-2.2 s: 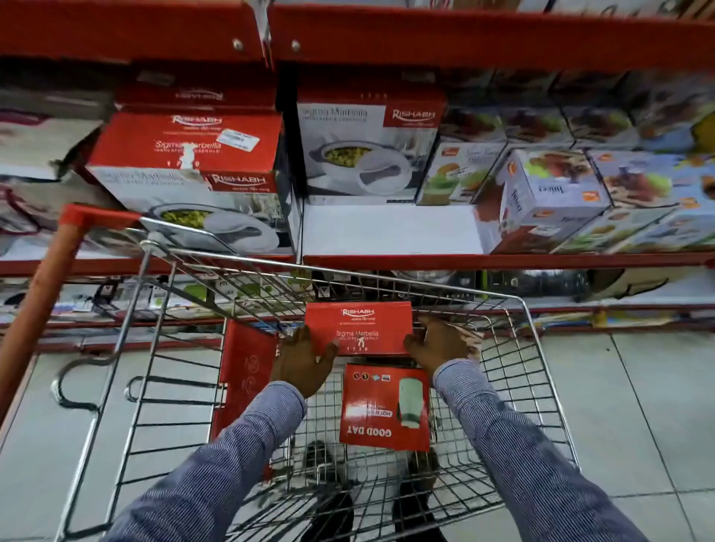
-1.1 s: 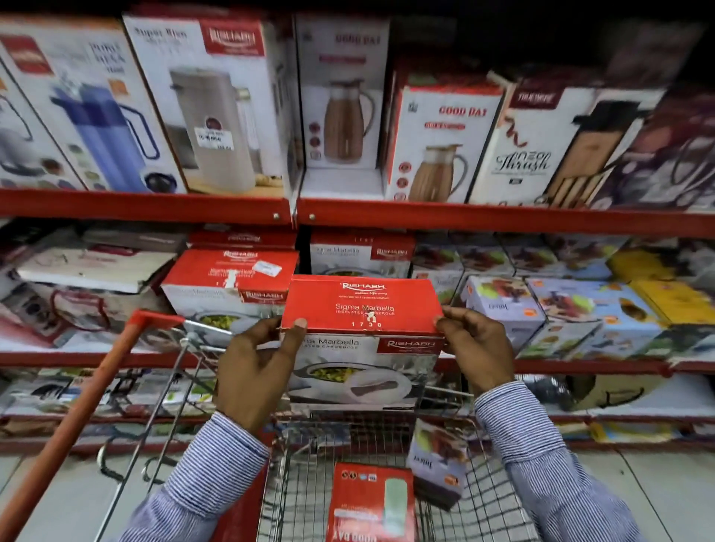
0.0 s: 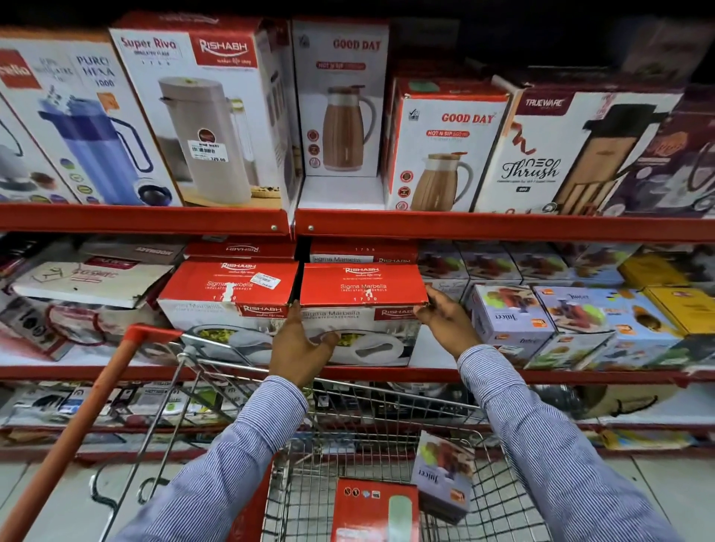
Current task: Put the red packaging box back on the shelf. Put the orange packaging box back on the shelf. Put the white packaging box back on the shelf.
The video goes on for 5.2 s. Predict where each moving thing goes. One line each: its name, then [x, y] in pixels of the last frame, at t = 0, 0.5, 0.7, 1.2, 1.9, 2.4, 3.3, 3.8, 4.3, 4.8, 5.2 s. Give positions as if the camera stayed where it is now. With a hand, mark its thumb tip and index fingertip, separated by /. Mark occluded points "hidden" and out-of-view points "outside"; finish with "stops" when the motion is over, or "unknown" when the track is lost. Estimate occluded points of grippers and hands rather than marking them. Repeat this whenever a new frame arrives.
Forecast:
orange Good Day jug box: [375, 513] [376, 534] [376, 533] [370, 484] [348, 191] [337, 79] [343, 121] [337, 139] stops
left hand: [336, 333]/[307, 303] [360, 481]/[329, 464] [378, 524]/[365, 526] [338, 452]/[335, 445] [273, 138]/[236, 68] [268, 59]/outside [298, 51]/[279, 23] [340, 142]/[308, 73] [423, 380]/[410, 326] [441, 478]/[425, 461] [439, 472]/[437, 470]
right hand: [415, 311]/[419, 286] [422, 453]/[426, 453] [411, 511]/[410, 521] [427, 431]/[411, 449] [454, 107]/[453, 81] [429, 21]/outside [406, 44]/[408, 19] [401, 145]/[414, 79] [482, 359]/[485, 310] [474, 469]/[478, 480] [479, 458]/[471, 463]

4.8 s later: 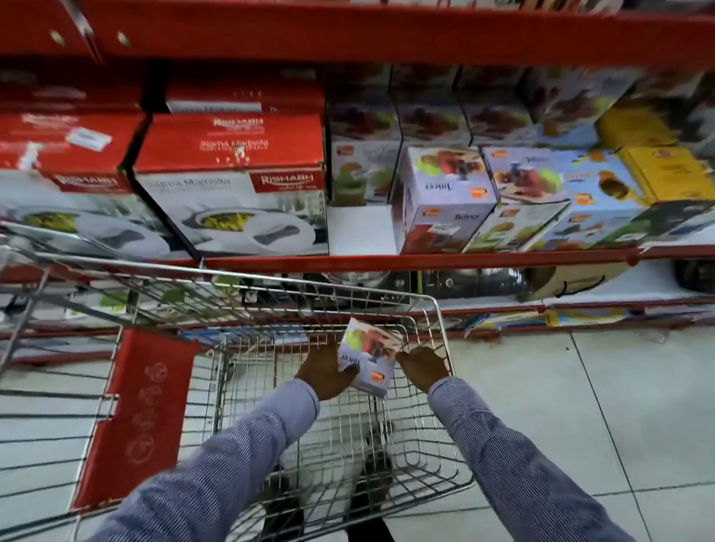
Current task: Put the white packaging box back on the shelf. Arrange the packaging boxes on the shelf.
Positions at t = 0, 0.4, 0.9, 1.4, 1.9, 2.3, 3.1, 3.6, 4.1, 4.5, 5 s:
white juicer box: [370, 355] [369, 352] [379, 288] [390, 200] [384, 186] [380, 189] [377, 182] [377, 182] [343, 186] stops
left hand: [358, 365]/[346, 350] [356, 360]/[355, 358] [342, 275]/[330, 276] [358, 207]/[340, 182] [341, 224]/[340, 177] [343, 214]/[340, 182] [344, 212]/[343, 184] [337, 205]/[339, 184] [200, 223]/[188, 206] [187, 217]/[165, 195] [185, 221]/[158, 191]
right hand: [396, 355]/[401, 364] [401, 345]/[396, 349] [430, 267]/[422, 263] [444, 199]/[437, 182] [429, 195]/[424, 175] [413, 195]/[412, 181] [392, 209]/[402, 143] [392, 212]/[398, 141] [325, 203]/[341, 154] [306, 207]/[328, 175] [298, 204]/[316, 180]

